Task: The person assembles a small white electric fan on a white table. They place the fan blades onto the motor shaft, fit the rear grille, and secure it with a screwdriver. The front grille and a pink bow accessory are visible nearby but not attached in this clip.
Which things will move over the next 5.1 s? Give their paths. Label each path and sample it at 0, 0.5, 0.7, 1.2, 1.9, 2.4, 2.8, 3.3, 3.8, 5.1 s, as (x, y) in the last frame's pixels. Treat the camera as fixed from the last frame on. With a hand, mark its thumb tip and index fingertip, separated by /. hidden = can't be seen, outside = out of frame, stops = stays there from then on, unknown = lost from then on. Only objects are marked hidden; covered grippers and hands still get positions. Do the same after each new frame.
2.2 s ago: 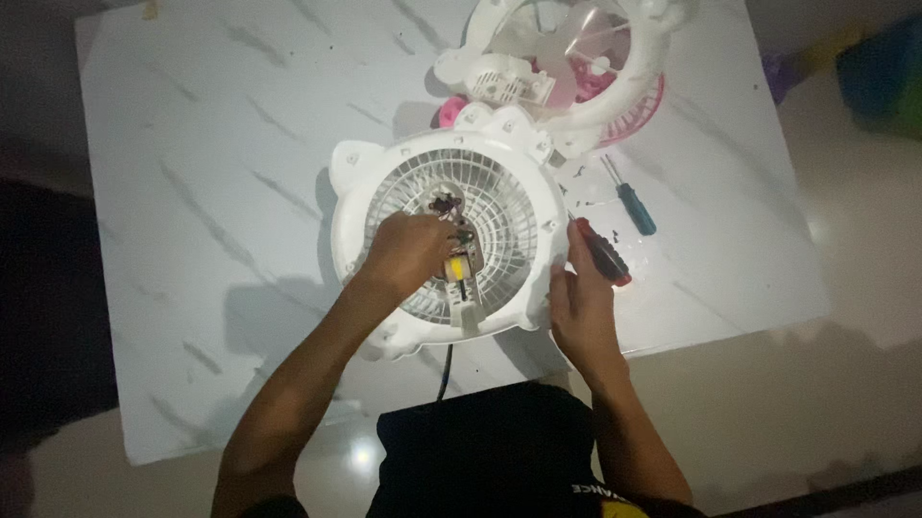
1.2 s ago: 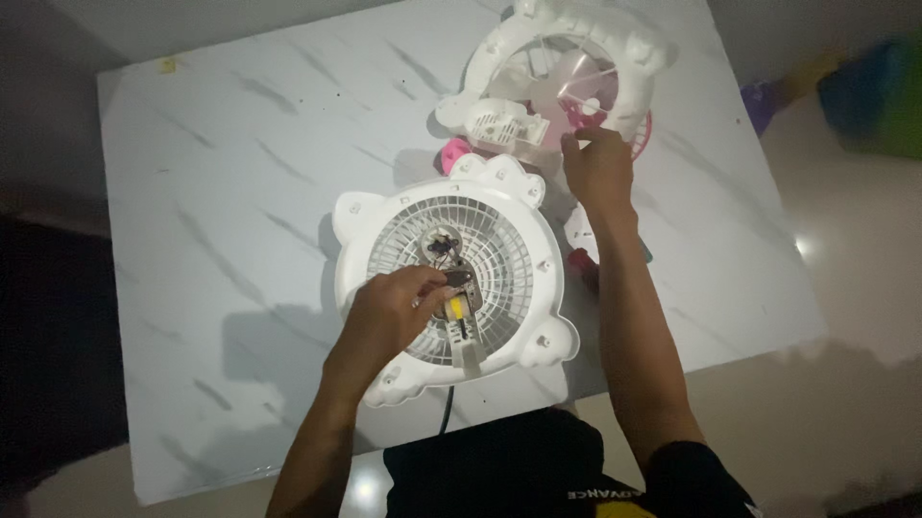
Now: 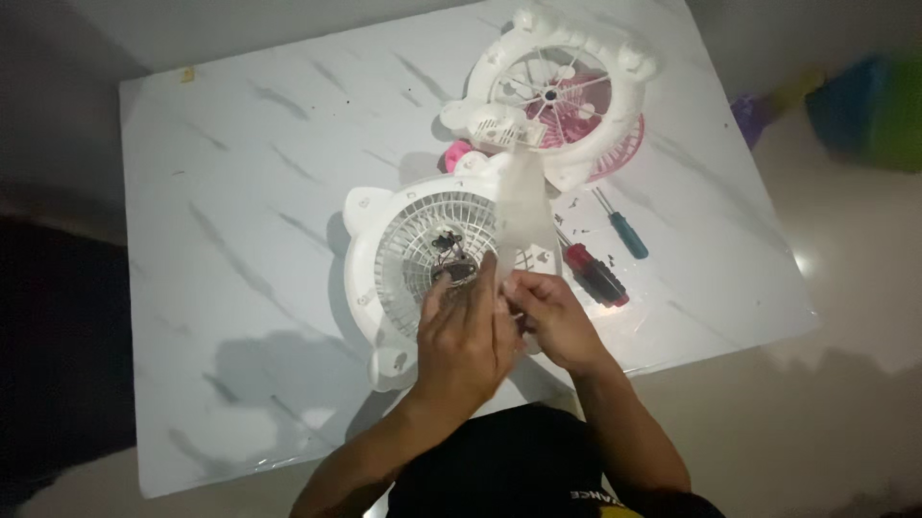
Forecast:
translucent three-blade fan propeller: (524, 242) (529, 254) (527, 257) (474, 250) (450, 268) (453, 276) (458, 283) (455, 275) (449, 269) (449, 248)
left hand: (500, 307)/(485, 258) (504, 322)/(533, 290) (508, 327)/(533, 296) (403, 301)/(386, 268) (412, 304)/(402, 275) (463, 333)/(422, 294) (453, 314)/(433, 293) (458, 269)/(446, 287) (447, 264)/(445, 276) (437, 239)/(424, 236)
right hand: (504, 284)/(491, 302) (540, 264)/(529, 222) (539, 264)/(525, 226) (493, 273)/(477, 232) (470, 285)/(448, 249) (472, 297)/(452, 260) (470, 311)/(454, 283) (457, 278)/(459, 266) (454, 272)/(462, 280) (461, 253)/(462, 227)

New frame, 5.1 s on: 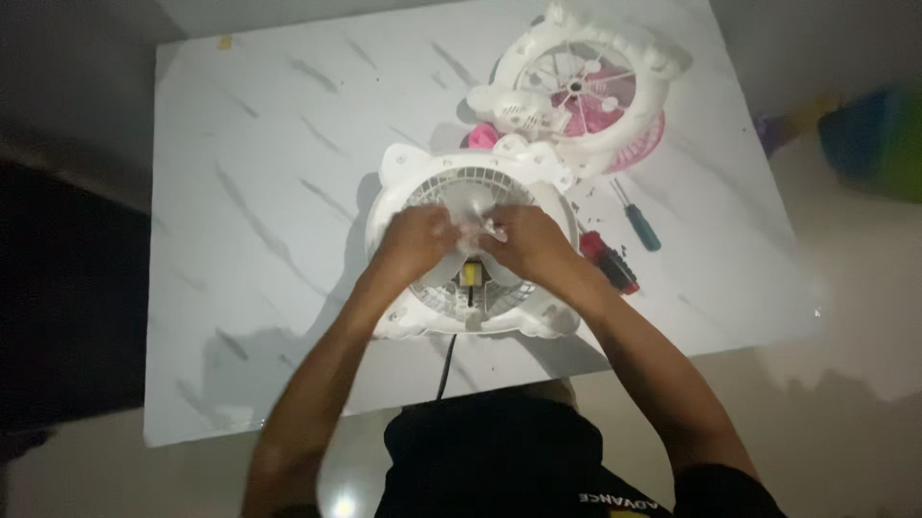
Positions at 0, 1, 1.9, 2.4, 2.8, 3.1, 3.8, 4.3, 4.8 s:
white fan housing with grille and motor: (473, 243) (473, 243) (473, 243) (473, 243) (473, 243) (473, 243) (473, 243) (473, 243) (475, 265)
translucent three-blade fan propeller: (471, 236) (474, 245) (472, 252) (473, 249) (476, 250) (476, 250) (476, 250) (476, 250) (476, 263)
left hand: (459, 226)/(446, 223) (429, 257)/(425, 239) (465, 285)/(467, 254) (470, 279)/(465, 253) (497, 342)/(487, 309) (505, 340)/(496, 314) (525, 338)/(520, 312) (443, 289)/(436, 264) (469, 289)/(467, 255)
right hand: (481, 242)/(485, 218) (499, 241)/(492, 213) (485, 267)/(474, 244) (485, 273)/(471, 261) (607, 248)/(607, 230) (610, 210)/(615, 198) (594, 185)/(596, 180) (572, 201)/(568, 178) (520, 257)/(513, 254)

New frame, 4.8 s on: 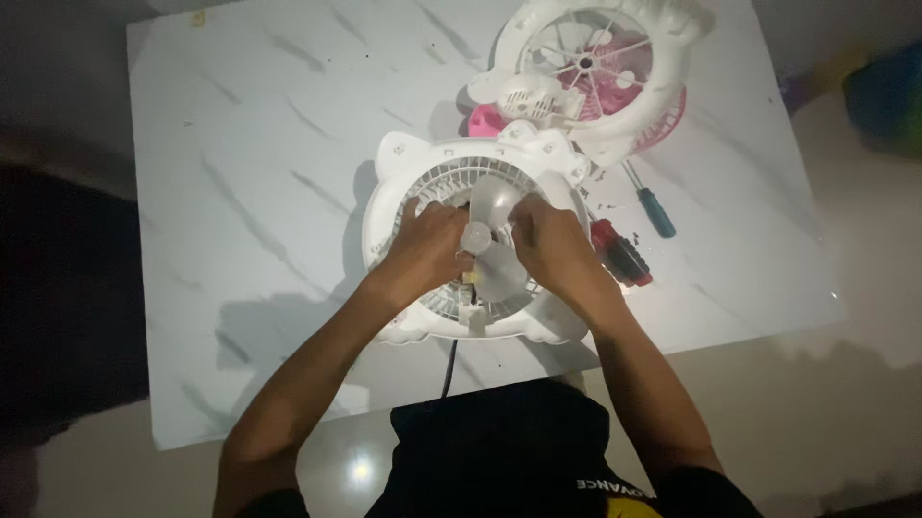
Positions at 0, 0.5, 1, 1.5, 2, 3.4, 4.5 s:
white fan housing with grille and motor: (475, 240) (476, 244) (474, 242) (482, 242) (486, 249) (489, 240) (497, 247)
left hand: (470, 264)/(468, 229) (464, 243)/(462, 251) (440, 239)/(443, 229) (453, 250)/(450, 245) (465, 253)/(473, 232) (476, 250)/(482, 225) (484, 253)/(494, 226)
right hand: (523, 230)/(516, 227) (499, 238)/(495, 213) (483, 262)/(462, 214) (478, 269)/(471, 225) (475, 271)/(470, 229) (477, 259)/(488, 232) (482, 254)/(507, 242)

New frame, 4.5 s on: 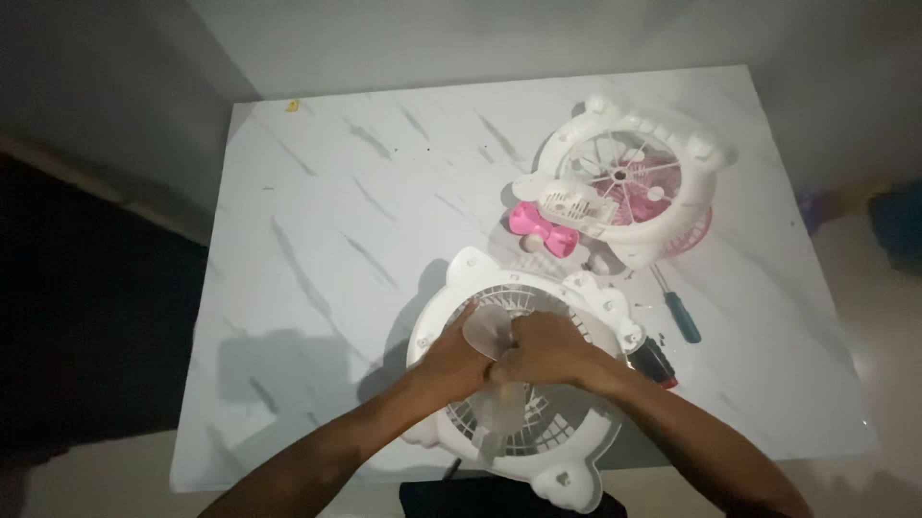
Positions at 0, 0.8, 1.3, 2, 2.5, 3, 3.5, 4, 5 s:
white fan housing with grille and motor: (516, 370) (507, 341) (508, 395) (509, 398) (503, 410) (508, 416) (512, 427) stops
translucent three-blade fan propeller: (506, 363) (599, 329) (678, 339) (667, 361) (652, 390) stops
white slotted motor cover: (576, 206) (576, 206) (576, 206) (576, 206) (570, 224) (572, 209) (526, 327) (491, 382) (473, 375)
left hand: (502, 372)/(514, 344) (499, 384)/(508, 365) (522, 411)/(521, 366) (531, 450)/(529, 398) (519, 446)/(513, 438) (512, 438)/(507, 412) (484, 307)/(477, 287) (498, 348)/(496, 371) (469, 336)/(463, 363)
right hand: (500, 378)/(527, 365) (553, 332)/(601, 318) (664, 280)/(669, 285) (660, 332)/(672, 347) (609, 268)/(612, 230) (606, 250)/(609, 240) (575, 391)/(559, 383) (540, 435)/(527, 385) (531, 371)/(530, 361)

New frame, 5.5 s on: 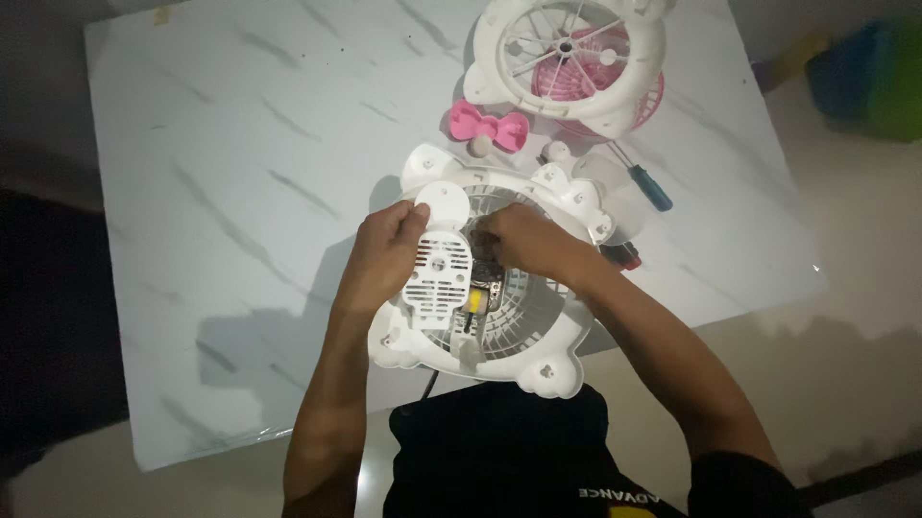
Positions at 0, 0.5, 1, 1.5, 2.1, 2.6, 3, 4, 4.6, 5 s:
white fan housing with grille and motor: (486, 276) (486, 276) (486, 276) (486, 276) (482, 267) (472, 259) (473, 252) (474, 244) (474, 253) (466, 251)
white slotted motor cover: (439, 259) (441, 263) (474, 275) (469, 272) (473, 270) (469, 263) (469, 255) (459, 252) stops
left hand: (425, 208)/(427, 235) (432, 216)/(429, 240) (467, 235)/(456, 257) (462, 234)/(452, 253) (463, 320)/(454, 238) (478, 315)/(443, 237) (479, 312)/(450, 225) (476, 312)/(460, 220) (483, 312)/(458, 221) (473, 316)/(451, 221)
right hand: (490, 253)/(478, 244) (515, 231)/(504, 222) (497, 295)/(493, 248) (486, 320)/(485, 242) (481, 336)/(487, 247) (500, 302)/(473, 234) (527, 284)/(538, 239) (539, 266)/(537, 232) (560, 272)/(583, 230) (548, 280)/(534, 265)

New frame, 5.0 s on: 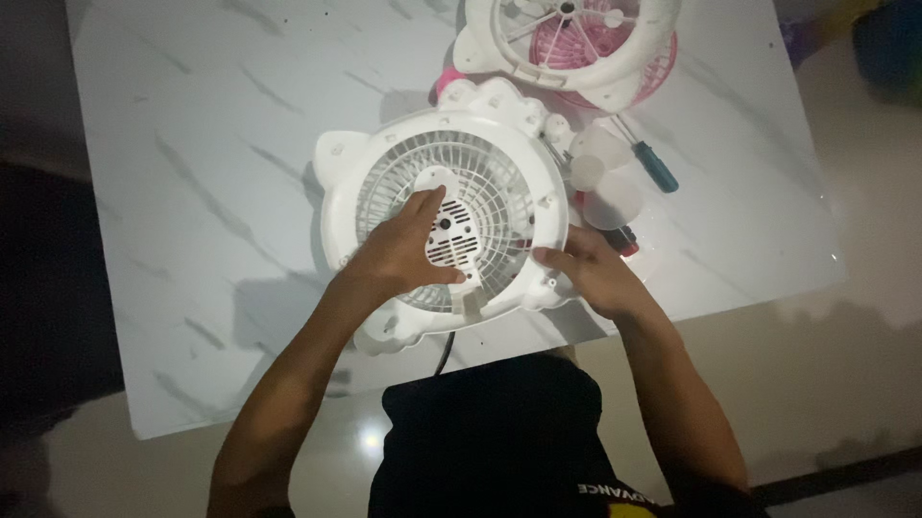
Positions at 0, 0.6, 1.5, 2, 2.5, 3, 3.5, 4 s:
white fan housing with grille and motor: (445, 222) (429, 216) (434, 225) (436, 227) (434, 227) (434, 221) (423, 204) (423, 204)
white slotted motor cover: (445, 223) (431, 219) (432, 221) (434, 222) (433, 224) (433, 219) (493, 183) (719, 225)
left hand: (458, 290)/(438, 190) (452, 283)/(425, 183) (449, 271)/(424, 188) (449, 276)/(423, 194) (451, 281)/(422, 191) (456, 279)/(424, 187) (514, 251)/(479, 105) (618, 359)/(638, 289)
right hand: (536, 254)/(525, 239) (530, 247)/(515, 229) (533, 252)/(530, 238) (534, 250)/(530, 235) (531, 248)/(526, 232) (530, 245)/(526, 227) (567, 237)/(590, 165) (737, 232)/(750, 221)

